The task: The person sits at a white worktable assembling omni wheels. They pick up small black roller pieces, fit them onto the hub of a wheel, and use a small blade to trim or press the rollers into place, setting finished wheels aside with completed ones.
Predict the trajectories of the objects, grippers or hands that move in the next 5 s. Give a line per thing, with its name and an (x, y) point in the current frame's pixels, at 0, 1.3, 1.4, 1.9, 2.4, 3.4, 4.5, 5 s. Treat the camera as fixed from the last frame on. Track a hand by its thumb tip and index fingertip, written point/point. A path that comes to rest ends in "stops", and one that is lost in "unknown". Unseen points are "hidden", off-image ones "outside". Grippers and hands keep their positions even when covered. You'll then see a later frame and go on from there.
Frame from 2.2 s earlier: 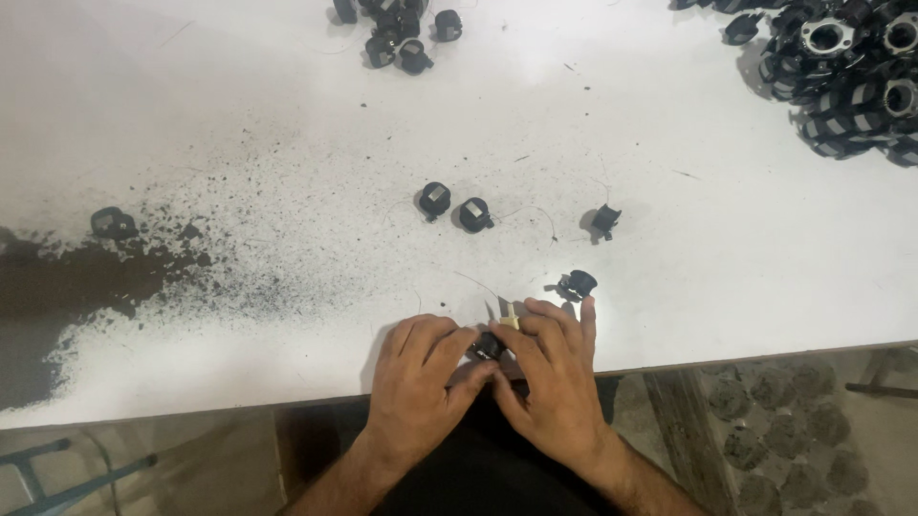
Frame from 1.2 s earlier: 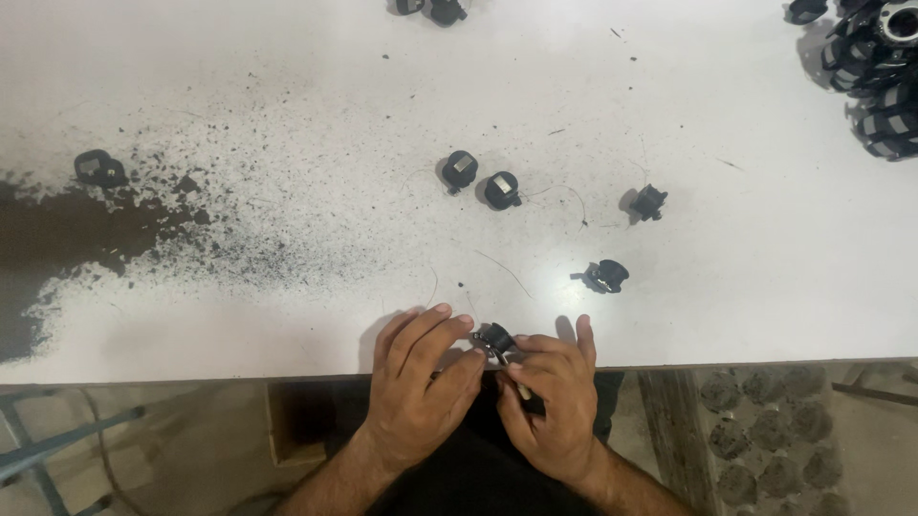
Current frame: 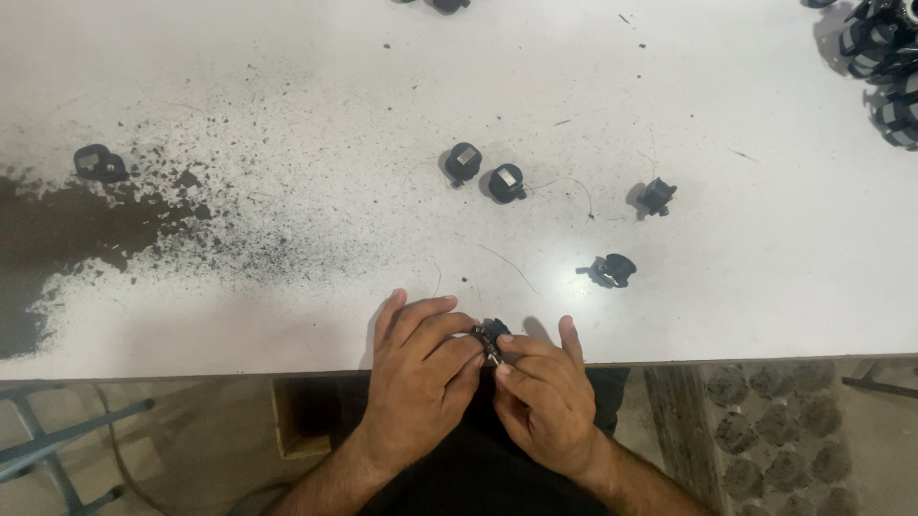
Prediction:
small blade with taped handle: (499, 364) (523, 316) (524, 316) (522, 380) (516, 382) (572, 292) (526, 364) (511, 370)
small black roller piece: (492, 337) (499, 343) (498, 341) (502, 338) (501, 336) (598, 265) stops
small black roller piece: (505, 182) (505, 182) (505, 182) (505, 182) (505, 182) (488, 298) (496, 329) (494, 329)
left hand: (477, 359)/(480, 347) (482, 345)/(475, 335) (476, 345)/(469, 337) (483, 361)/(473, 354) (483, 360)/(471, 356) (481, 303)/(496, 283) (480, 354)/(477, 334) (478, 357)/(477, 349)
right hand: (501, 372)/(502, 373) (500, 367)/(509, 332) (501, 366)/(510, 331) (514, 382)/(527, 372) (508, 382)/(516, 375) (544, 340)/(555, 302) (513, 365)/(521, 354) (498, 368)/(507, 360)

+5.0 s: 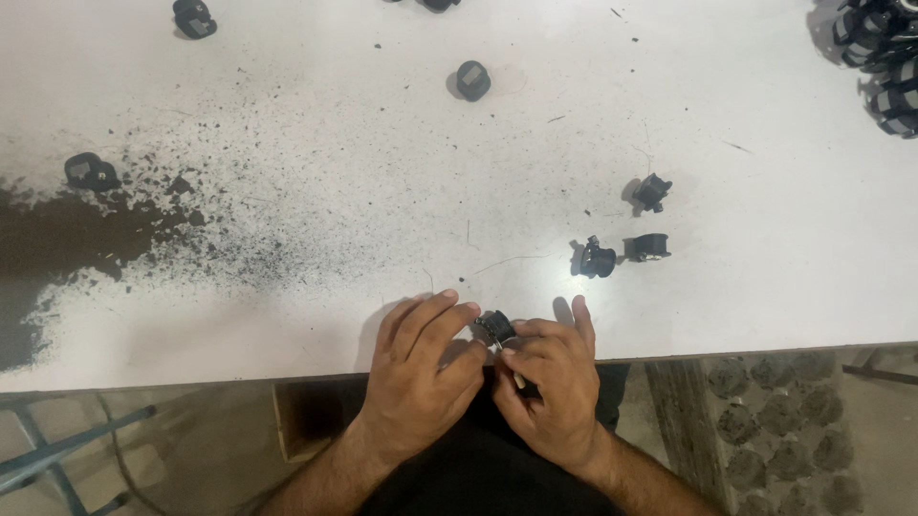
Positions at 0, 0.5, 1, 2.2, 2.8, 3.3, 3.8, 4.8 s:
small blade with taped handle: (512, 367) (512, 368) (498, 354) (538, 326) (516, 311) (515, 309) (508, 376) (614, 268)
small black roller piece: (495, 327) (494, 327) (491, 331) (494, 330) (490, 336) (489, 339) (496, 337) (609, 249)
left hand: (479, 355)/(478, 347) (476, 346)/(475, 341) (475, 348)/(479, 338) (463, 353)/(459, 313) (466, 358)/(466, 346) (465, 350)/(454, 347) (474, 355)/(464, 350) (168, 206)/(104, 188)
right hand: (499, 365)/(508, 357) (501, 366)/(509, 362) (496, 366)/(502, 365) (530, 353)/(523, 335) (487, 359)/(502, 322) (495, 363)/(503, 324) (501, 382)/(508, 373) (608, 278)/(625, 251)

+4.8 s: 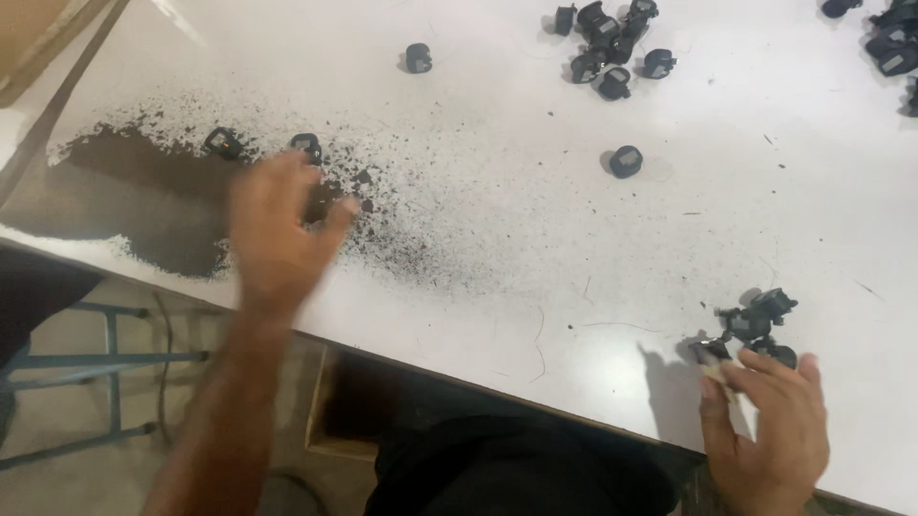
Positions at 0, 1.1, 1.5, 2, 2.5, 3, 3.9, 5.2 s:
small blade with taped handle: (714, 371) (566, 351) (717, 415) (684, 405) (625, 378) (628, 384) (591, 439) (590, 424)
small black roller piece: (710, 351) (891, 266) stops
small black roller piece: (306, 148) (306, 148) (306, 148) (532, 291) (583, 391) (591, 396) stops
small black roller piece: (417, 59) (525, 223) (562, 279) stops
left hand: (356, 196)/(320, 170) (538, 261)/(548, 232) (558, 291)/(576, 251) (518, 317)/(558, 297) (570, 414)/(567, 347) (571, 416)/(578, 397) (576, 423)/(578, 417) (555, 408)/(558, 398)
right hand: (704, 379)/(732, 358) (574, 363)/(556, 324) (724, 425)/(718, 423) (687, 421)/(694, 407) (579, 416)/(608, 385) (582, 422)/(611, 401) (577, 438)/(593, 436) (592, 451)/(594, 445)

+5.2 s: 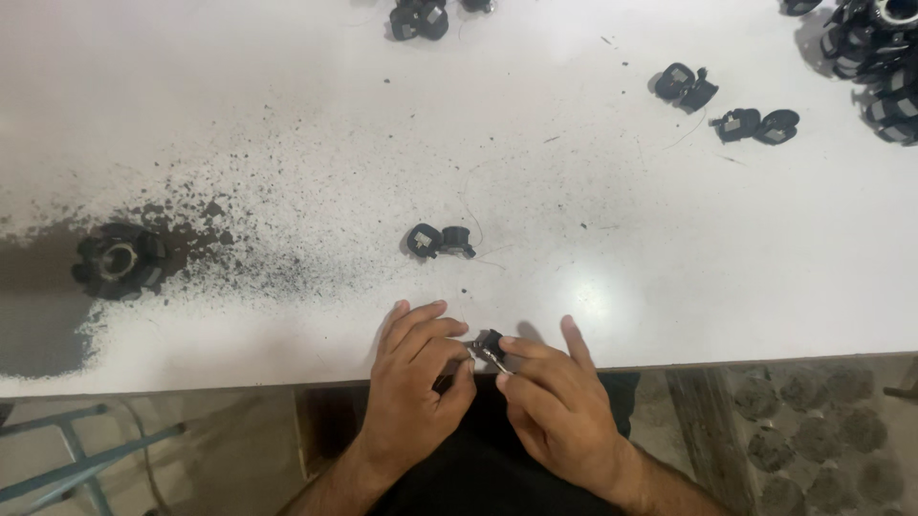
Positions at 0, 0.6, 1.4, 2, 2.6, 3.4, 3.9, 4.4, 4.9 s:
small blade with taped handle: (498, 365) (518, 321) (513, 391) (523, 365) (547, 319) (530, 362) (510, 382) (508, 383) (494, 365)
small black roller piece: (488, 345) (492, 343) (496, 349) (507, 339) (600, 247) stops
small black roller piece: (423, 241) (423, 241) (423, 241) (423, 241) (467, 309) (494, 345) stops
left hand: (468, 362)/(467, 351) (469, 362)/(465, 354) (473, 366)/(464, 364) (482, 364)/(479, 357) (462, 328)/(472, 293) (482, 369)/(479, 358) (482, 368)/(480, 366) (480, 361)/(475, 357) (472, 364)/(475, 356)
right hand: (509, 389)/(503, 385) (494, 369)/(509, 333) (504, 394)/(516, 385) (516, 371)/(520, 363) (541, 355)/(530, 330) (519, 378)/(521, 361) (503, 384)/(507, 377) (504, 388)/(510, 384) (497, 377)/(497, 376)

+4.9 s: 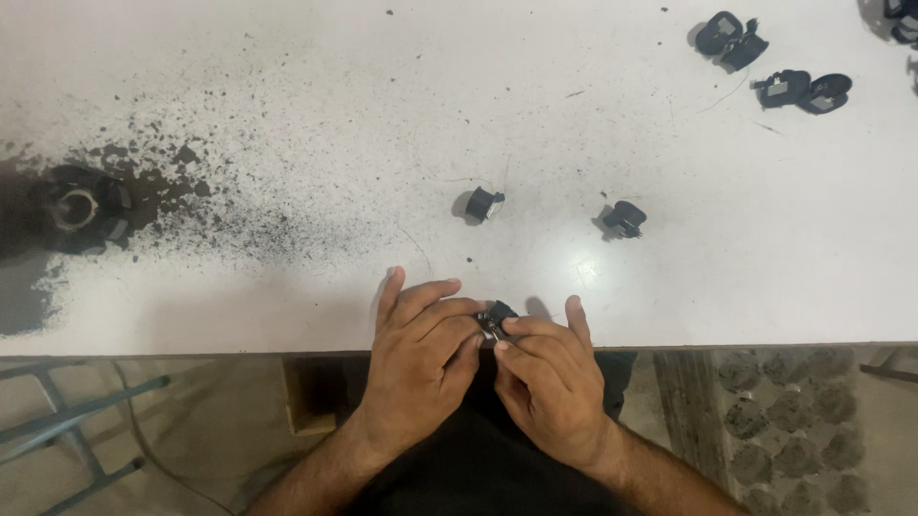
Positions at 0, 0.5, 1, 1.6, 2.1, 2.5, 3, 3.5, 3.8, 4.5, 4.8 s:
small blade with taped handle: (501, 341) (531, 296) (533, 303) (534, 306) (534, 308) (523, 376) (520, 367) (574, 291) (515, 279) (543, 327) (511, 351)
small black roller piece: (482, 204) (482, 204) (482, 204) (482, 204) (482, 204) (482, 204) (482, 204) (482, 239) (487, 309) stops
small black roller piece: (496, 318) (501, 315) (498, 325) (498, 324) (498, 329) (505, 324) (505, 320) (622, 235) stops
left hand: (476, 339)/(480, 330) (499, 315)/(489, 308) (483, 329)/(477, 321) (474, 332)/(472, 327) (477, 331)/(473, 326) (483, 340)/(473, 338) (491, 344)/(478, 338) (483, 258)/(483, 225) (473, 334)/(479, 291) (479, 334)/(471, 325) (473, 330)/(470, 324)
right hand: (502, 354)/(504, 353) (502, 340)/(513, 305) (498, 348)/(514, 314) (497, 351)/(515, 318) (501, 350)/(518, 322) (509, 378)/(527, 368) (510, 366)/(516, 361) (575, 326)/(561, 303) (488, 341)/(501, 294) (518, 347)/(524, 337) (500, 351)/(511, 344)

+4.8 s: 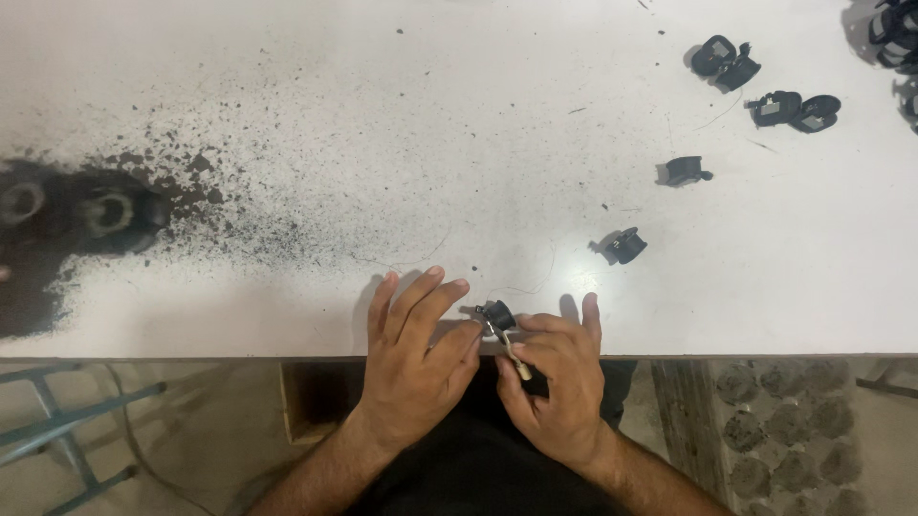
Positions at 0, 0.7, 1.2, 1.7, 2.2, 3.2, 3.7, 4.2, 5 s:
small blade with taped handle: (515, 358) (513, 362) (504, 352) (506, 347) (530, 290) (522, 304) (540, 338) (518, 369) (758, 298)
small black roller piece: (496, 315) (496, 318) (495, 317) (494, 319) (504, 315) (497, 328) (503, 327) (504, 328) (645, 273)
left hand: (477, 337)/(475, 331) (479, 336)/(474, 331) (474, 338)/(475, 334) (470, 337)/(471, 331) (486, 322)/(482, 312) (482, 347)/(483, 342) (480, 336)/(468, 333) (483, 345)/(474, 340) (648, 322)/(682, 208)
right hand: (503, 358)/(515, 350) (502, 358)/(509, 352) (501, 359)/(509, 361) (501, 351)/(505, 347) (501, 338)/(514, 300) (494, 355)/(506, 318) (526, 356)/(533, 343) (509, 371)/(518, 363) (746, 312)/(794, 309)

